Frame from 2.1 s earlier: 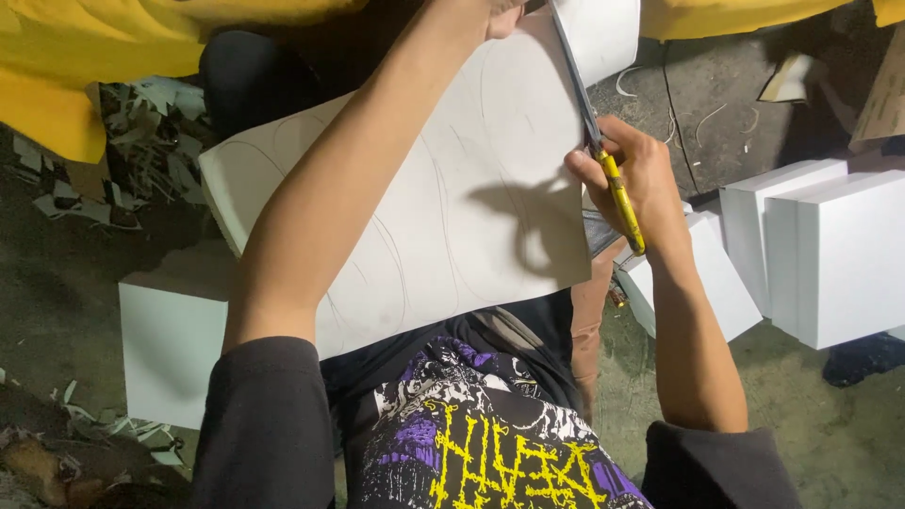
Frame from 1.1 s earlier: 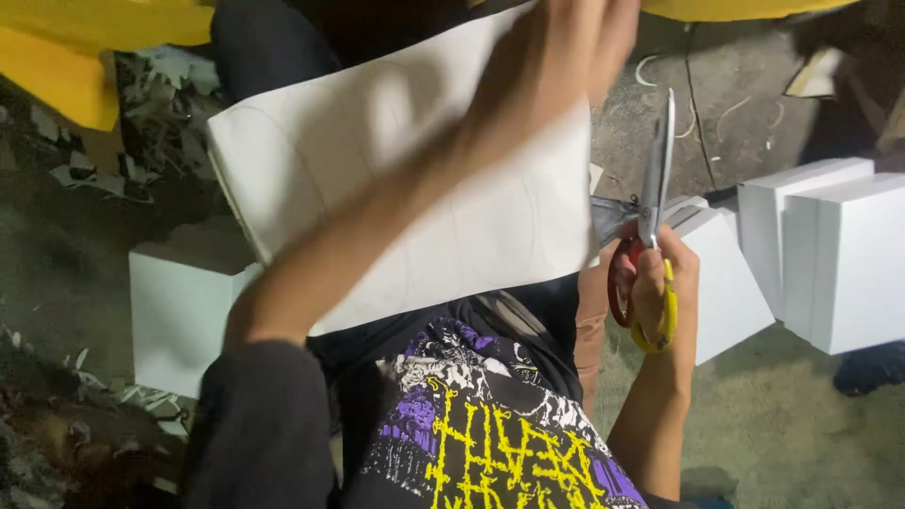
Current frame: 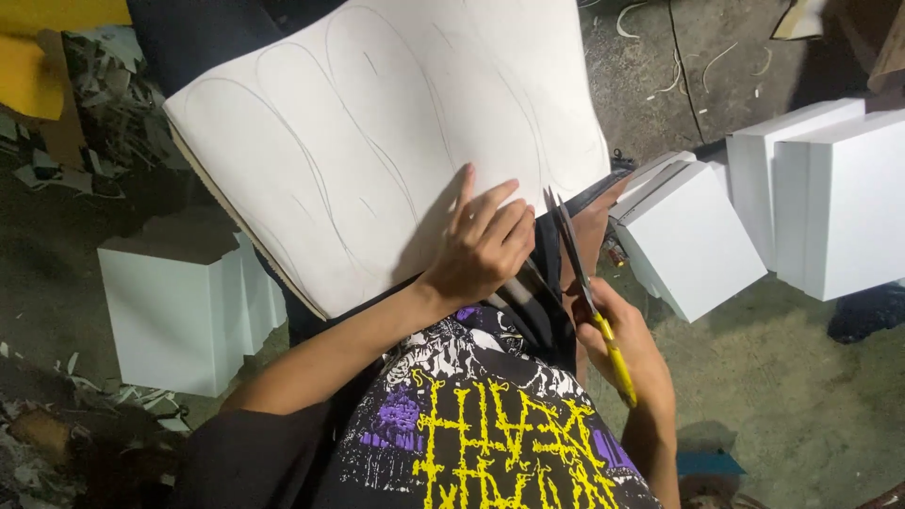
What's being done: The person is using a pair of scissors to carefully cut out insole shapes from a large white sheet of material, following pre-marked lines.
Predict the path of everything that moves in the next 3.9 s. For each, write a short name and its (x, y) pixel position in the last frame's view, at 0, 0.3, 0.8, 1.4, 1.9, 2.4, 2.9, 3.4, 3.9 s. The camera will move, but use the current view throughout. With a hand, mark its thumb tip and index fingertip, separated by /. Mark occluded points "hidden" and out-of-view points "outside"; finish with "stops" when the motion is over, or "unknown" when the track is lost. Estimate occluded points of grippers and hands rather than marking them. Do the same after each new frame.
yellow and red handled scissors: (588, 300) (615, 321) (588, 294) (586, 306) (589, 298) (592, 278) (596, 252) (601, 224) (602, 213)
large white sheet with insole outlines: (403, 139) (399, 136) (413, 137) (410, 139) (410, 138) (416, 138) (426, 138) stops
left hand: (530, 222)/(532, 209) (534, 225)/(536, 214) (548, 229)/(549, 223) (540, 214)/(545, 203) (544, 210)/(549, 205) (550, 227)/(553, 223) (555, 238)/(555, 233) (557, 245)/(552, 242) (554, 248)/(553, 250)
right hand: (579, 332)/(569, 309) (601, 351)/(592, 340) (585, 311)/(569, 305) (580, 320)/(556, 294) (573, 306)/(569, 316) (576, 288)/(573, 287) (578, 262)/(578, 263) (580, 239)/(585, 236) (579, 234)/(590, 231)

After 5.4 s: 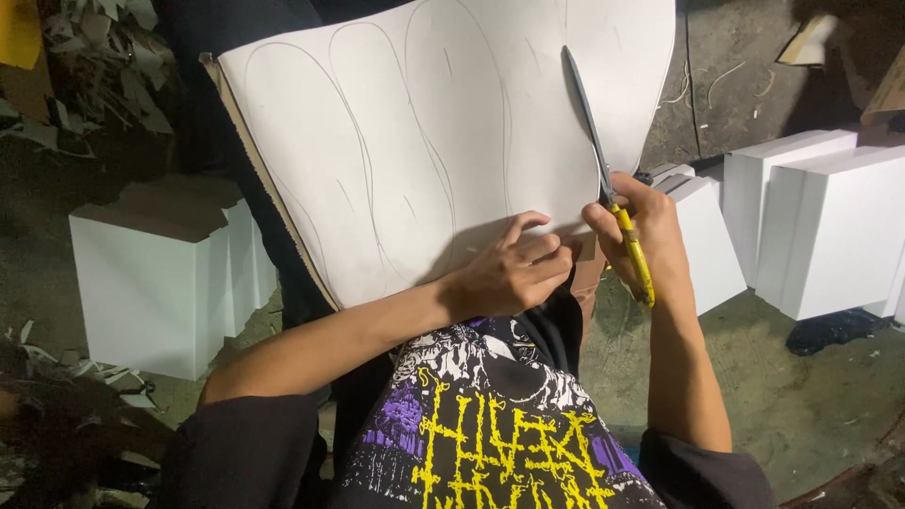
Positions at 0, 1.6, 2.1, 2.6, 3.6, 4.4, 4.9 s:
yellow and red handled scissors: (608, 189) (598, 116) (609, 150) (616, 200) (608, 346) (599, 301) (598, 275)
large white sheet with insole outlines: (441, 141) (433, 142) (446, 174) (471, 171) (512, 108) (513, 110) (518, 114)
left hand: (566, 262)/(562, 266) (572, 270)/(565, 279) outside unknown
right hand: (587, 204)/(590, 212) (588, 109)/(579, 146) (580, 154)/(617, 181) (589, 210)/(598, 204) (603, 371)/(574, 349) (577, 305)/(573, 299) (577, 282)/(572, 270)

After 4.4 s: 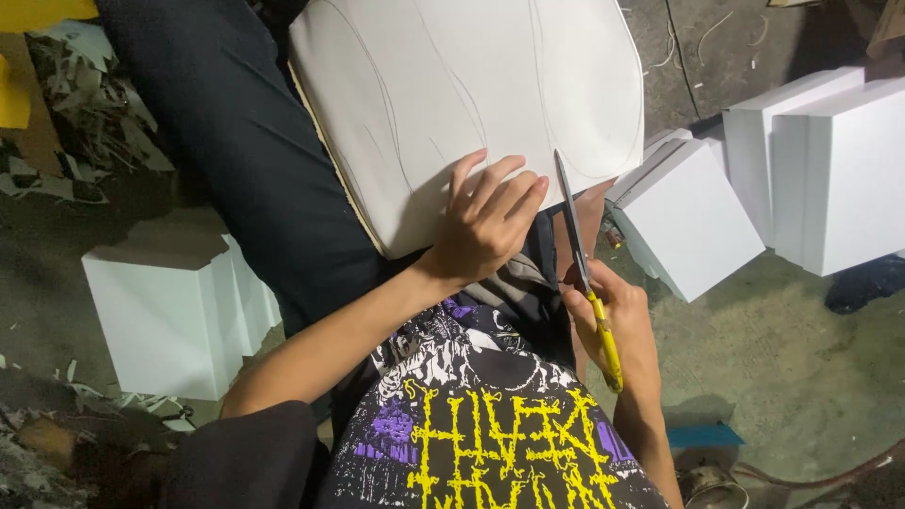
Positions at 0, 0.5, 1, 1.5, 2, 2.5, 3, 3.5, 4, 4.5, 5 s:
yellow and red handled scissors: (587, 283) (582, 256) (585, 237) (578, 229) (570, 209) (565, 180) (565, 149) (571, 139) (578, 126) (574, 118) (576, 101)
large white sheet with insole outlines: (470, 99) (475, 102) (472, 104) (466, 102) (466, 99) (465, 95) (466, 90) (459, 91) (447, 92) (450, 90) (439, 92)
left hand: (532, 194)/(542, 185) (537, 198)/(547, 190) (538, 200)/(546, 192) (539, 202)/(547, 191) (536, 209)/(548, 188) (538, 207)/(549, 189) (537, 207)/(540, 203) (533, 203)/(530, 213) (535, 201)/(543, 200) (534, 203)/(540, 206) (536, 206)/(538, 206)
right hand: (563, 290)/(562, 284) (558, 267)/(558, 255) (558, 260)/(564, 243) (564, 238)/(555, 233) (562, 220)/(544, 217) (564, 193)/(541, 179) (567, 171)/(550, 162) (565, 154)/(555, 158) (568, 134)/(568, 139) (562, 126)/(561, 139) (554, 114)/(562, 113)

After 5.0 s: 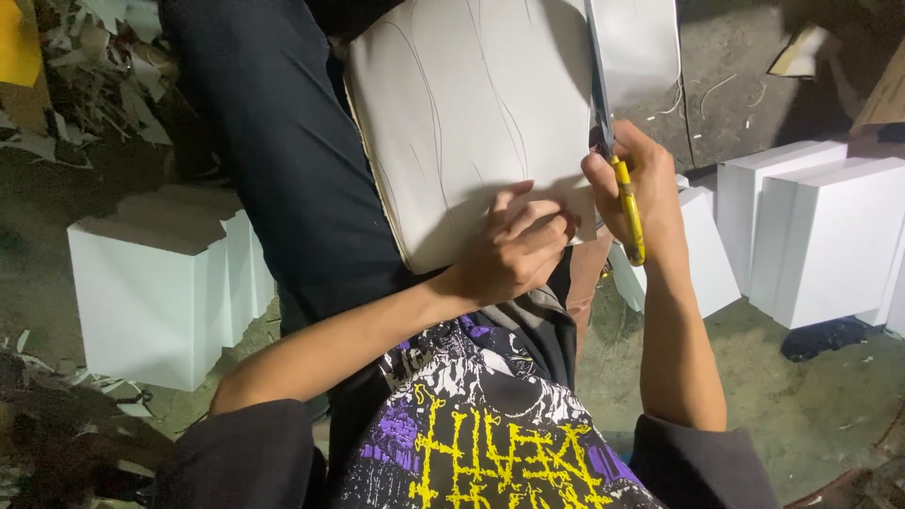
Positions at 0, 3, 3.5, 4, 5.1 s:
yellow and red handled scissors: (609, 144) (614, 213) (630, 218) (616, 327) (599, 299)
large white sheet with insole outlines: (481, 116) (507, 149) (490, 140) (511, 93) (543, 89)
right hand: (590, 154)/(592, 152) (603, 220)/(586, 213) (636, 226)/(599, 215) (611, 358)/(584, 337) (604, 311)/(572, 320)

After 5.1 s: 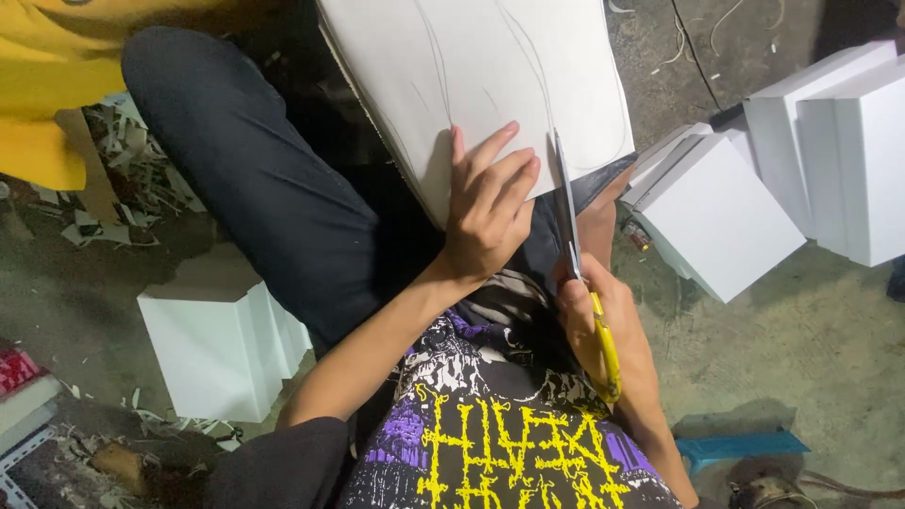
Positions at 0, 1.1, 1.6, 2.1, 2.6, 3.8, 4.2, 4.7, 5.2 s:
yellow and red handled scissors: (577, 271) (581, 232) (586, 211) (584, 211) (575, 189) (562, 175) (557, 175) (558, 170) (551, 150)
large white sheet with insole outlines: (481, 78) (498, 86) (501, 88) (485, 98) (487, 101) (477, 114) (466, 118) (470, 132) (464, 138)
left hand: (530, 170)/(539, 161) (541, 189)/(553, 183) (539, 201)/(549, 197) (522, 221)/(531, 209) (522, 227)/(532, 218) (519, 242)/(528, 243) (520, 243)/(530, 248) (520, 268)/(530, 279) (523, 269)/(535, 280)
right hand: (578, 282)/(559, 298) (574, 245)/(555, 235) (575, 232)/(568, 213) (568, 226)/(571, 196) (562, 203)/(562, 183) (538, 194)/(549, 188) (537, 192)/(541, 178) (548, 181)/(539, 177) (546, 165)/(537, 174)

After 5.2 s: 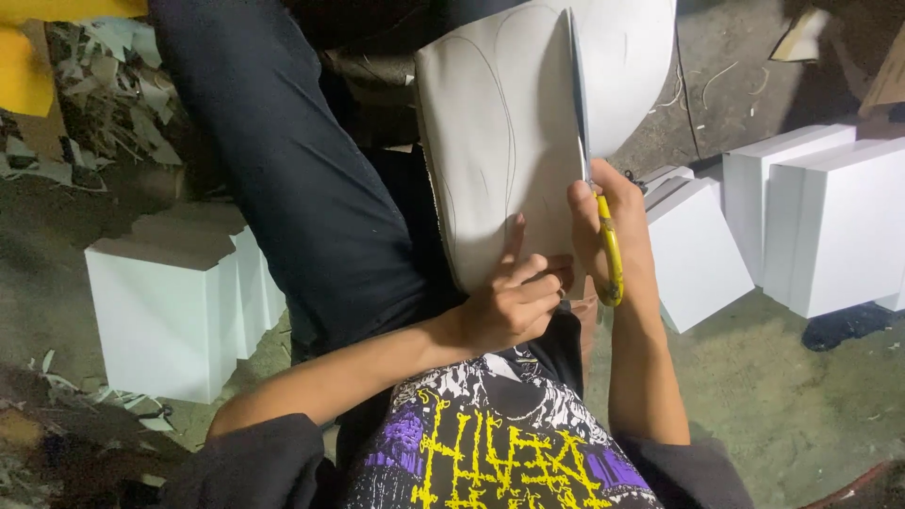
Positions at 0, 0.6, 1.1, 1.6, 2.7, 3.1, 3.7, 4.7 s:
yellow and red handled scissors: (588, 175) (582, 155) (578, 195) (576, 213) (608, 344) (604, 326) (600, 312) (596, 322)
large white sheet with insole outlines: (512, 148) (498, 145) (518, 203) (518, 203) (589, 105) (592, 119) (593, 138) (571, 140)
white insole cutout: hidden (619, 56) outside hidden hidden hidden hidden hidden
left hand: (551, 288)/(559, 300) (587, 323)/(568, 300) outside outside (572, 154)/(535, 97) (596, 182)/(549, 111) (600, 208)/(557, 141) (557, 179)/(511, 117)
right hand: (586, 190)/(565, 194) (565, 157)/(559, 175) (548, 194)/(559, 226) (548, 212)/(554, 200) (611, 384)/(572, 346) (595, 353)/(572, 321) (585, 338)/(570, 307) (578, 346)/(570, 329)

